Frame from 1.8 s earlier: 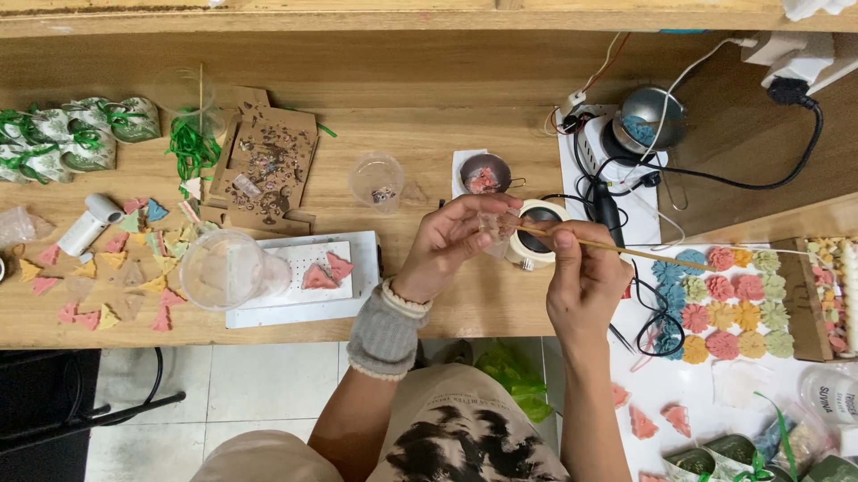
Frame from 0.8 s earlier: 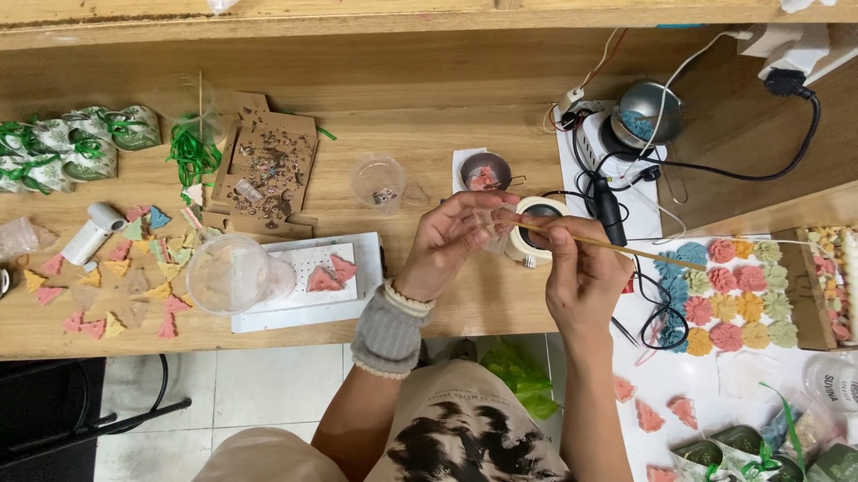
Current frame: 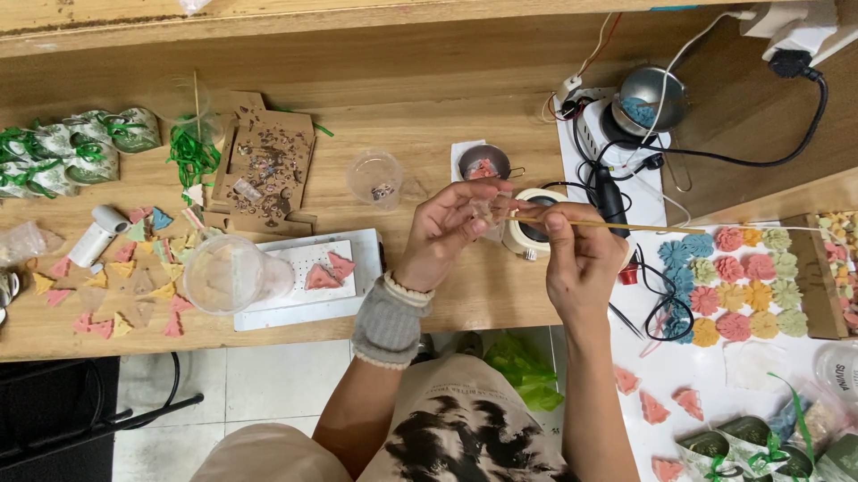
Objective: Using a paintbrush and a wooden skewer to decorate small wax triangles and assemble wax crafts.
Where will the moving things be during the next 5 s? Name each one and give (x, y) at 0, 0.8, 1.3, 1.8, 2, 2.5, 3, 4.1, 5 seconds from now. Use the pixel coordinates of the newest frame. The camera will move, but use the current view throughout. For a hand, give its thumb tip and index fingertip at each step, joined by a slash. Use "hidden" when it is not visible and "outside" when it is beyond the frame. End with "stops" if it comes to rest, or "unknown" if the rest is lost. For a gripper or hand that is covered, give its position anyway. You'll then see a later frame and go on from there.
clear plastic triangle mold: (492, 214) (498, 194) (501, 194) (499, 199) (496, 203) (486, 208) (486, 205) (489, 183) (487, 151)
wooden skewer: (607, 225) (622, 188) (625, 177) (620, 181) (611, 184) (593, 208) (601, 223) (583, 205) (546, 187)
left hand: (487, 223)/(494, 194) (479, 190)/(499, 161) (489, 190)/(510, 172) (483, 192)/(504, 179) (479, 198)/(502, 183) (468, 194)/(496, 194) (469, 190)/(496, 196) (470, 187)/(491, 158) (481, 163)/(490, 140)
right hand: (554, 213)/(543, 213) (567, 180)/(560, 180) (580, 173)/(567, 179) (576, 175)/(564, 180) (562, 180)/(554, 184) (545, 198)/(539, 200) (556, 206)/(548, 205) (541, 193)/(533, 192) (512, 165)/(511, 163)

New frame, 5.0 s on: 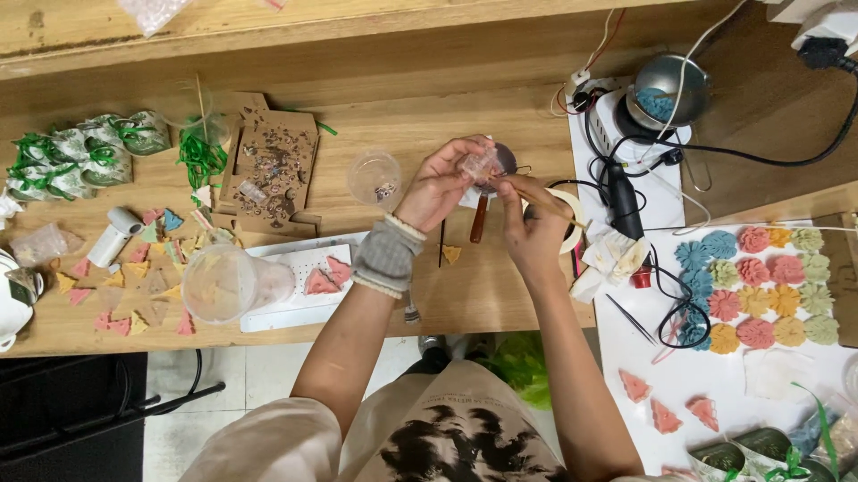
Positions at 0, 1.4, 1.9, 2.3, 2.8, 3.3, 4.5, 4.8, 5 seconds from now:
clear plastic triangle mold: (479, 165) (475, 164) (458, 171) (433, 241) (453, 256) (473, 155) (476, 147) (477, 143) (483, 137)
wooden skewer: (539, 205) (540, 156) (509, 194) (512, 269) (533, 284) (572, 282) (525, 164) (514, 170) (505, 178)
left hand: (473, 177)/(481, 153) (476, 172)/(482, 154) (448, 171)/(455, 150) (418, 241)/(429, 223) (444, 263)/(452, 239) (471, 143)/(477, 147) (470, 148)/(468, 133) (475, 148)/(469, 132) (477, 146)/(472, 131)
right hand: (502, 182)/(502, 179) (521, 147)/(518, 145) (514, 199)/(502, 167) (500, 268)/(495, 253) (530, 277)/(525, 278) (539, 296)/(535, 296) (503, 154)/(500, 152) (501, 164)/(499, 157) (498, 168)/(496, 161)

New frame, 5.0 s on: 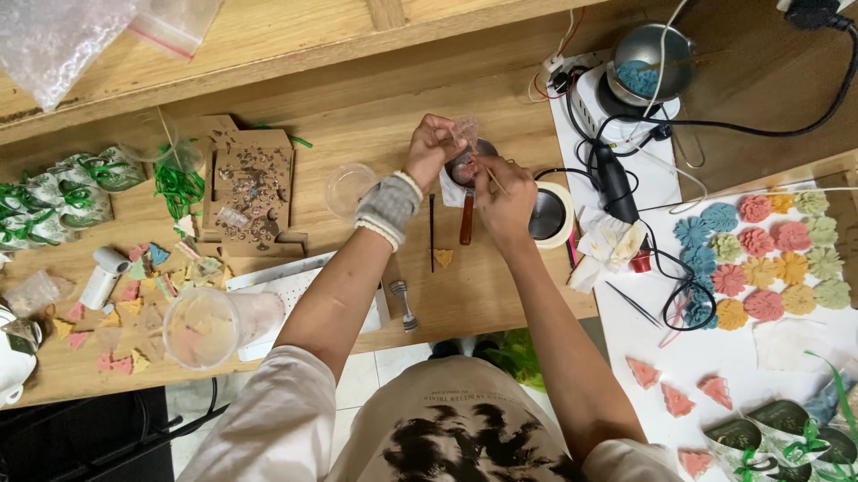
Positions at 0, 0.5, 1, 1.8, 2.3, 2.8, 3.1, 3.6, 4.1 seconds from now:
clear plastic triangle mold: (465, 131) (465, 131) (457, 141) (416, 198) (394, 228) stops
wooden skewer: (491, 174) (487, 177) (483, 174) (509, 221) (537, 327) (547, 310) (555, 311) (518, 282) (484, 256)
left hand: (461, 141)/(453, 125) (464, 143)/(453, 127) (458, 153)/(447, 135) (409, 242)/(398, 232) (440, 253)/(437, 252) (452, 264)/(453, 266) (442, 162)/(442, 160) (414, 206)/(424, 207) (407, 295)/(437, 275)
right hand: (482, 164)/(479, 157) (483, 169)/(480, 165) (480, 171)/(477, 169) (502, 216)/(496, 205) (535, 328)/(532, 319) (540, 305)/(536, 293) (547, 304)/(544, 293) (515, 306)/(507, 288) (412, 408)/(379, 366)

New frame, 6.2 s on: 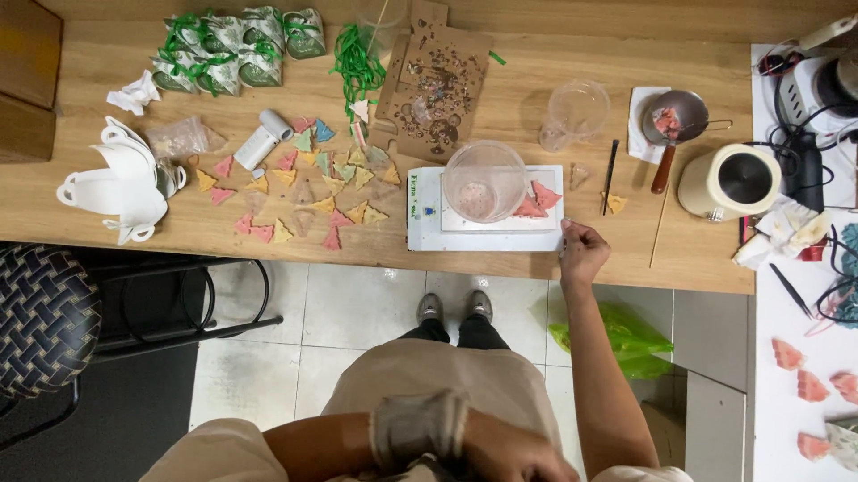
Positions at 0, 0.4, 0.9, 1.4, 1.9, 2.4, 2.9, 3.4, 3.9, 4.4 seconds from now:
left hand: outside (433, 238)/(446, 255) (434, 262)/(442, 266) (423, 257)/(436, 265) (436, 241)/(457, 250) (424, 236)/(446, 240) (407, 227)/(434, 231) (401, 216)/(427, 226) (408, 216)/(425, 227) (440, 249)/(466, 266)
right hand: (567, 222)/(564, 226) (584, 222)/(582, 224) (526, 265)/(525, 260) (405, 287)/(394, 265) (395, 202)/(428, 177) (472, 233)/(497, 215) (388, 273)/(395, 246) (408, 232)/(434, 214) (388, 248)/(400, 221) (429, 279)/(430, 265)

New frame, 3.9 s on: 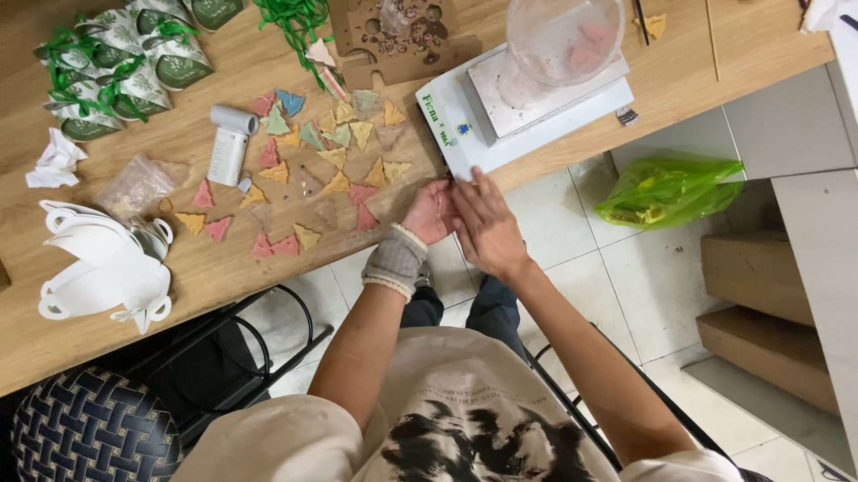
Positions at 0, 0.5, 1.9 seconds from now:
left hand: (445, 177)/(470, 180) (519, 189)/(557, 194) outside
right hand: (461, 214)/(464, 178) (539, 223)/(537, 206) outside

